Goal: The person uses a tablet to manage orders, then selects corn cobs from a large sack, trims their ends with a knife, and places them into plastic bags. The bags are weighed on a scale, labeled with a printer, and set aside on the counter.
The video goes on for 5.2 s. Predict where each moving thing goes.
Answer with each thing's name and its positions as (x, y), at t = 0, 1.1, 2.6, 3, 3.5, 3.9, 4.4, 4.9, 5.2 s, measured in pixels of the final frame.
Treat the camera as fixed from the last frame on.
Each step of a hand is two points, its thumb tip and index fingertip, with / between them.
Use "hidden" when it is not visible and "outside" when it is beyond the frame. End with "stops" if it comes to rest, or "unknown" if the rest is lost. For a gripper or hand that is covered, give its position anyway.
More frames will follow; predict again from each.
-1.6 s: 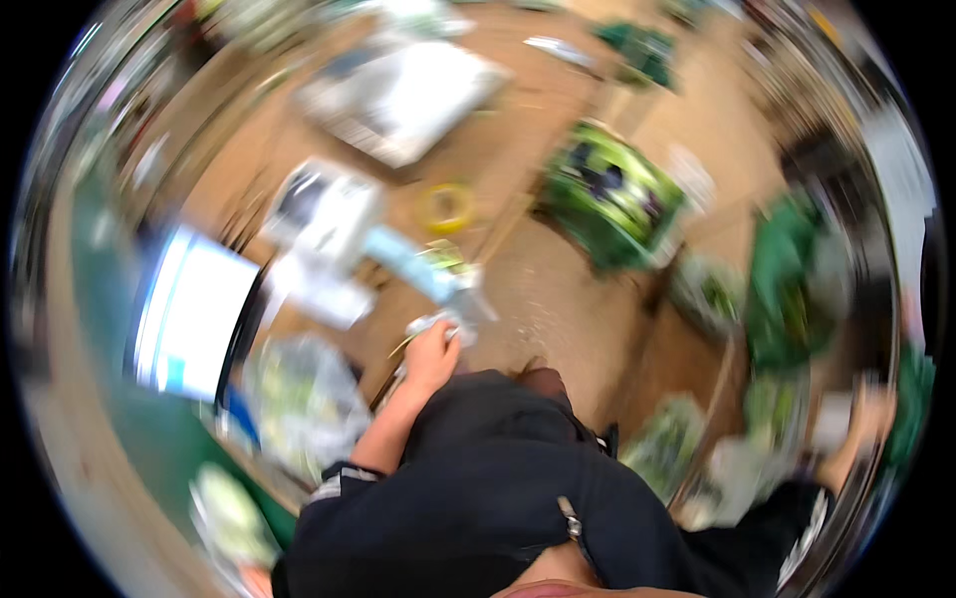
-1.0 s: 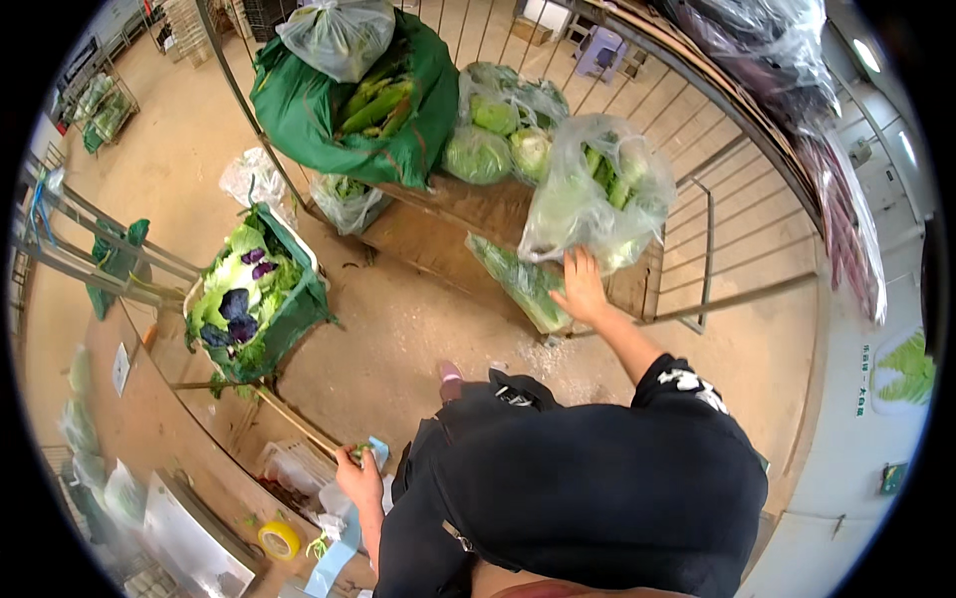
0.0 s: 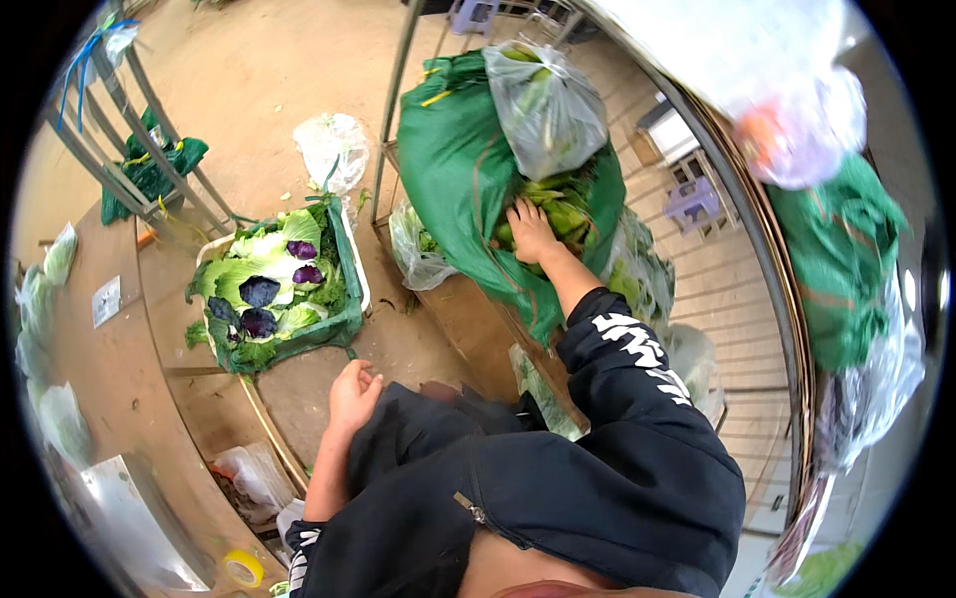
translucent white plastic bag: (547, 108) (546, 110) (53, 339) (68, 326) (71, 328) (70, 327) (60, 328) (29, 320) (43, 330)
left hand: (379, 379)/(370, 368) (333, 359)/(331, 356) (128, 437)/(129, 433) (84, 351)/(76, 348) (82, 344)/(78, 342) (80, 358)/(74, 358) (64, 417)/(60, 410) unknown
right hand: (517, 242)/(512, 210) (583, 72)/(588, 67) (59, 336)/(52, 329) (82, 331)/(81, 326) (86, 337)/(89, 333) (79, 328)/(80, 328) (72, 258)/(72, 258) (31, 215)/(31, 217) (55, 283)/(43, 273)

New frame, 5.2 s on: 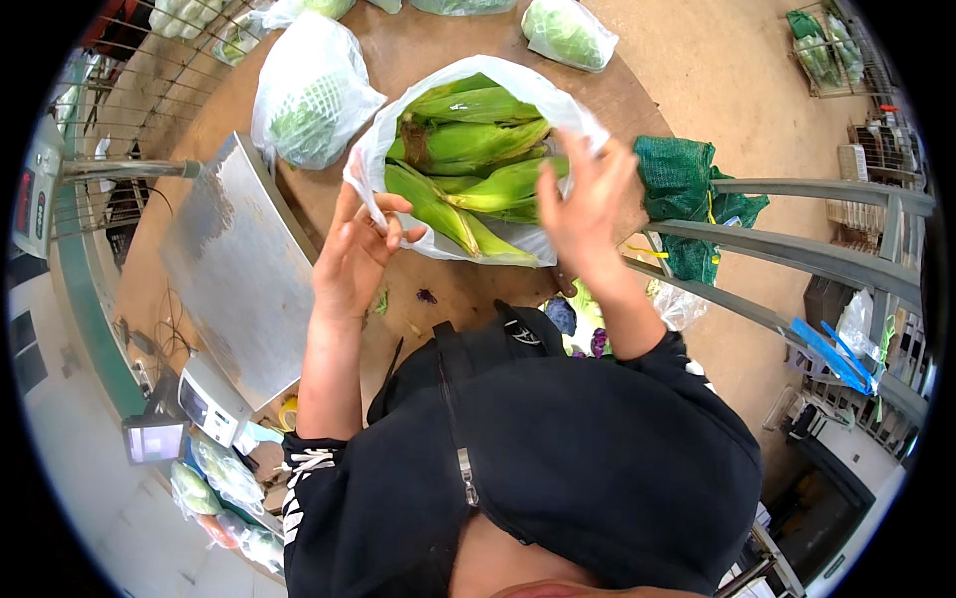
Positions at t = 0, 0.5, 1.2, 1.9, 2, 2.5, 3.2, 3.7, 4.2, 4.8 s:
translucent white plastic bag: (475, 161) (493, 164) (455, 114) (421, 80) (395, 39) (250, 88) (204, 391) (240, 389) (259, 399) (259, 399)
cleaver with wooden handle: (554, 219) (554, 219) (554, 219) (554, 219) (554, 219) (554, 219) (554, 219) (551, 189) (592, 298) (611, 305)
corn cob in green husk: hidden hidden hidden hidden hidden hidden hidden (465, 196) (477, 201) (517, 282)
left hand: (340, 222)/(361, 158) (355, 158)/(366, 165) (350, 132)/(362, 132) (298, 153)/(309, 160) (261, 133)/(276, 138) unknown
right hand: (564, 157)/(579, 121) (609, 115)/(605, 129) (579, 64)/(565, 69) (582, 18)/(577, 22) outside unknown

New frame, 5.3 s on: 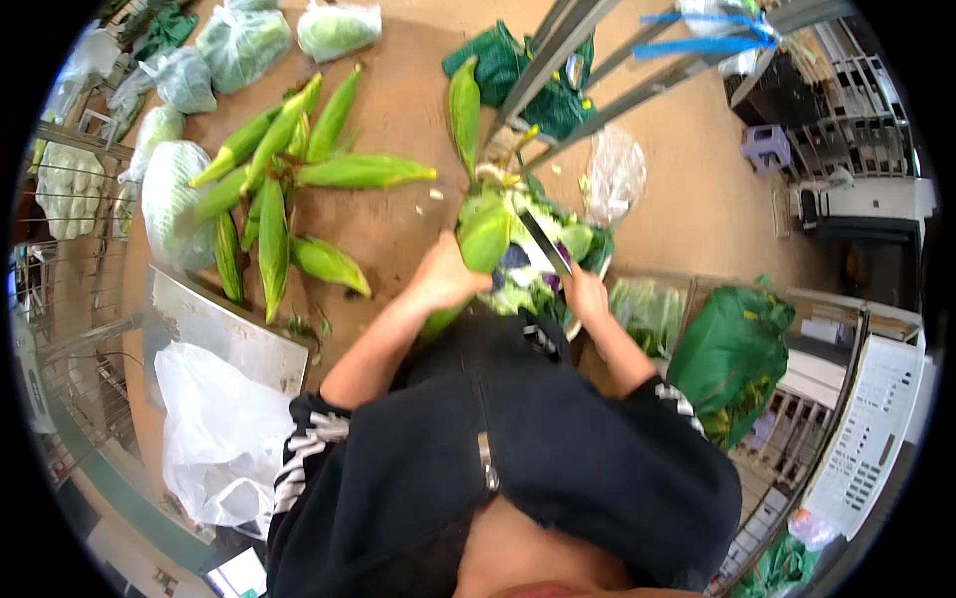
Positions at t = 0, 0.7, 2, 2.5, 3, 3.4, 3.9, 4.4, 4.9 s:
cleaver with wooden handle: (545, 244) (560, 237) (583, 203) (550, 263) (569, 267) (552, 278) (537, 243) (520, 227) (590, 240)
corn cob in green husk: (478, 248) (364, 305) stops
corn cob in green husk: (363, 170) (367, 170) (336, 203) stops
corn cob in green husk: (465, 115) (465, 115) (462, 128) (458, 236) (457, 235) (353, 279) stops
corn cob in green husk: (333, 114) (333, 114) (333, 114) (333, 114) (333, 114) (333, 114) (424, 128) (513, 250) (535, 240)
left hand: (479, 278)/(455, 249) (352, 189)/(350, 163) (466, 151)/(445, 153) (454, 271)/(437, 244) (433, 268)/(428, 229) (331, 196)/(315, 167) (401, 177)/(383, 151) (483, 244)/(496, 215) (515, 296)/(505, 267)
right hand: (559, 275)/(566, 268) (567, 283)/(575, 275) (590, 257)/(592, 247) (561, 290)/(567, 293) (576, 299)/(579, 299) (563, 308)/(568, 309) (553, 279)/(561, 282) (516, 285)/(523, 258) (578, 284)/(580, 283)

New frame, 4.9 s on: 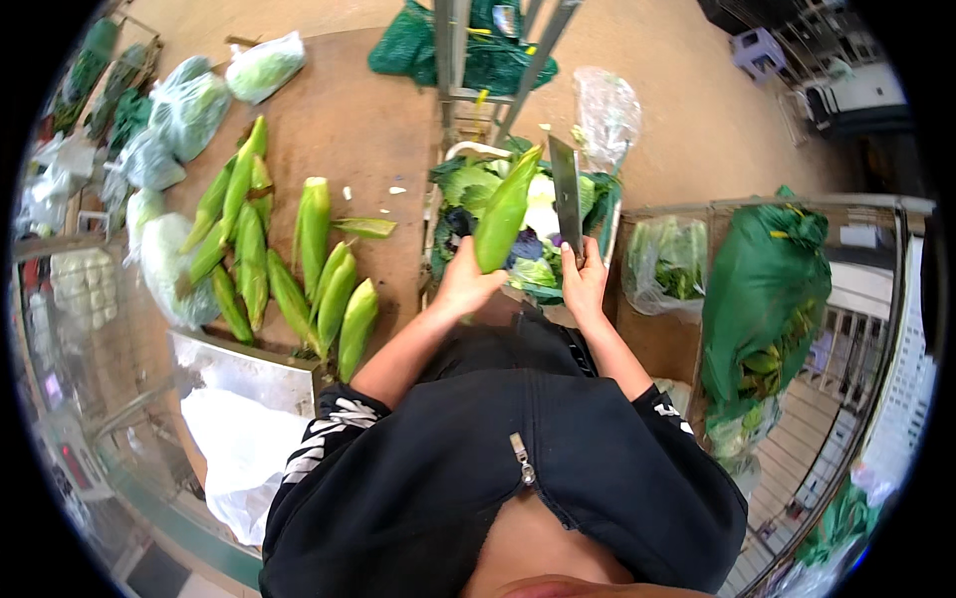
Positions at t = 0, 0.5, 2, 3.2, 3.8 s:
cleaver with wooden handle: (566, 194) (610, 243) (524, 187) (592, 247) (574, 247)
corn cob in green husk: (290, 298) (290, 298) (368, 190) (529, 212) (328, 175)
corn cob in green husk: (505, 209) (547, 231) (278, 254) stops
left hand: (501, 272)/(486, 245) (520, 273)/(501, 247) (312, 228)/(322, 225) (471, 211)/(490, 225) (307, 243)/(306, 242)
right hand: (567, 245)/(570, 243) (615, 273)/(617, 271) (551, 244)/(556, 235) (601, 291)/(606, 294) (593, 282)/(601, 285)

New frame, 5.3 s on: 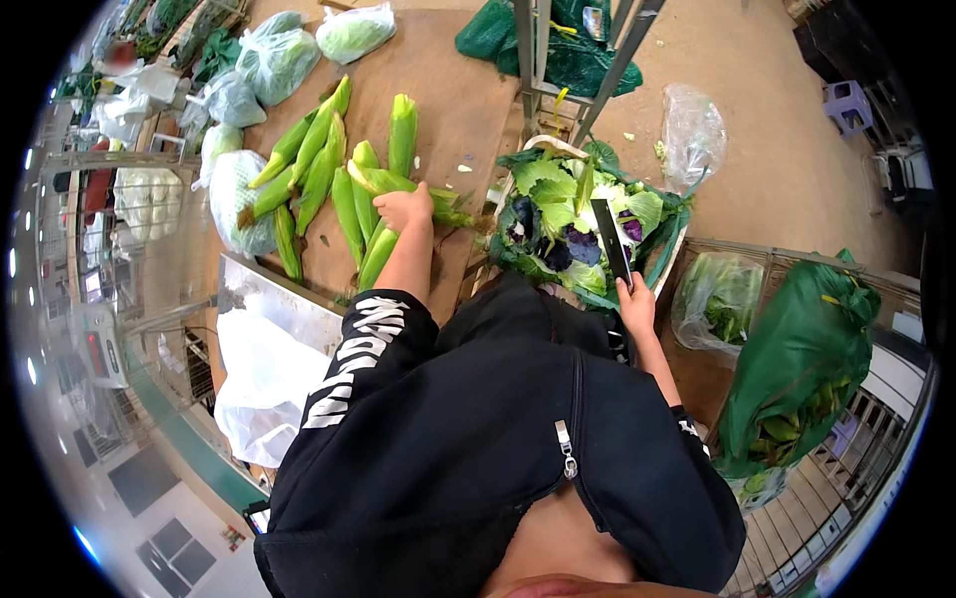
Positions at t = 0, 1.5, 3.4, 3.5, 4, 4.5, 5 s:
cleaver with wooden handle: (611, 241) (632, 275) (626, 250) (611, 232) (655, 268) (636, 292) (620, 245)
corn cob in green husk: (318, 181) (326, 169) (375, 200) stops
corn cob in green husk: (318, 133) (318, 133) (332, 119) (371, 119) (582, 211) (353, 127) (339, 130)
corn cob in green husk with brown silk: (273, 193) (273, 193) (273, 193) (273, 193) (273, 193) (273, 193) (290, 156)
corn cob in green husk: (393, 188) (362, 246) stops
left hand: (426, 180)/(386, 196) (322, 207)/(303, 201) (331, 160)/(317, 151) (356, 171)/(341, 156) (526, 249)/(520, 213) (352, 153)/(331, 150) (285, 203)/(270, 181)
right hand: (620, 280)/(626, 283) (637, 313)/(643, 318) (634, 292)/(641, 298) (618, 274)/(625, 279) (654, 304)/(659, 307) (641, 323)/(649, 327) (631, 284)/(638, 290)

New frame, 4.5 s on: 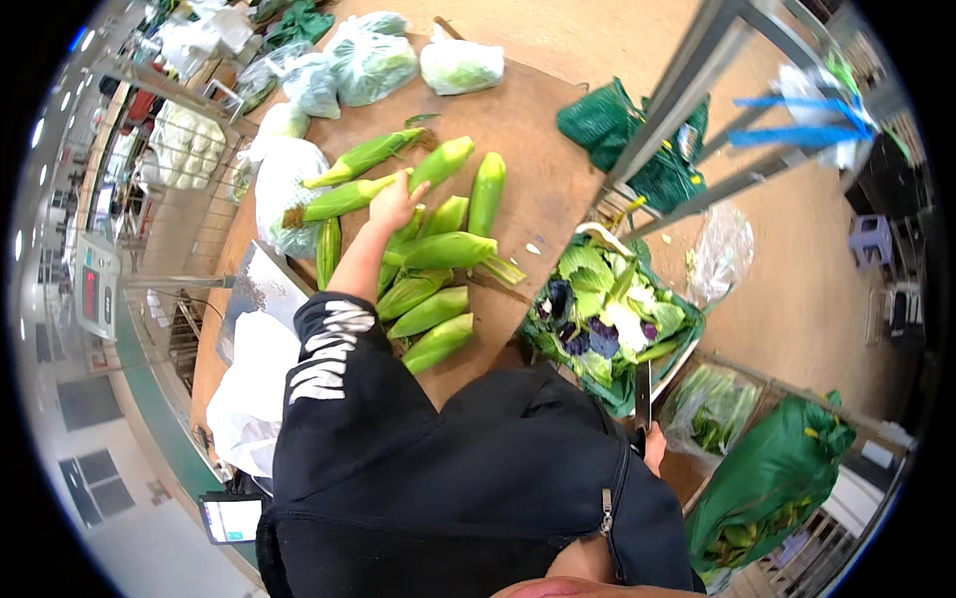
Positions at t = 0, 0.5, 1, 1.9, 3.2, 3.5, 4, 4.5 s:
cleaver with wooden handle: (644, 395) (646, 354) (664, 332) (647, 381) (673, 384) (660, 396) (639, 389) (640, 355)
corn cob in green husk with brown silk: (344, 199) (364, 174) (627, 310) (442, 179) stops
corn cob in green husk: (366, 155) (366, 155) (366, 155) (368, 158) (625, 348) (616, 307) (404, 193) hidden
small corn cob in green husk: (329, 251) (329, 251) (329, 251) (329, 251) (329, 251) (329, 251) (333, 222) (382, 187)
left hand: (425, 192)/(401, 179) (340, 217)/(331, 189) (576, 330)/(580, 298) (351, 165)/(354, 179) (612, 382)/(613, 336) (603, 339)/(595, 296) (343, 234)/(325, 235) (387, 240)/(374, 214)
right hand: (642, 424)/(647, 428) (647, 391)/(651, 397) (661, 385)/(669, 379) (643, 413)/(651, 419) (666, 418)/(673, 410) (646, 429)/(650, 426) (639, 416)/(646, 420) (639, 391)/(645, 393)

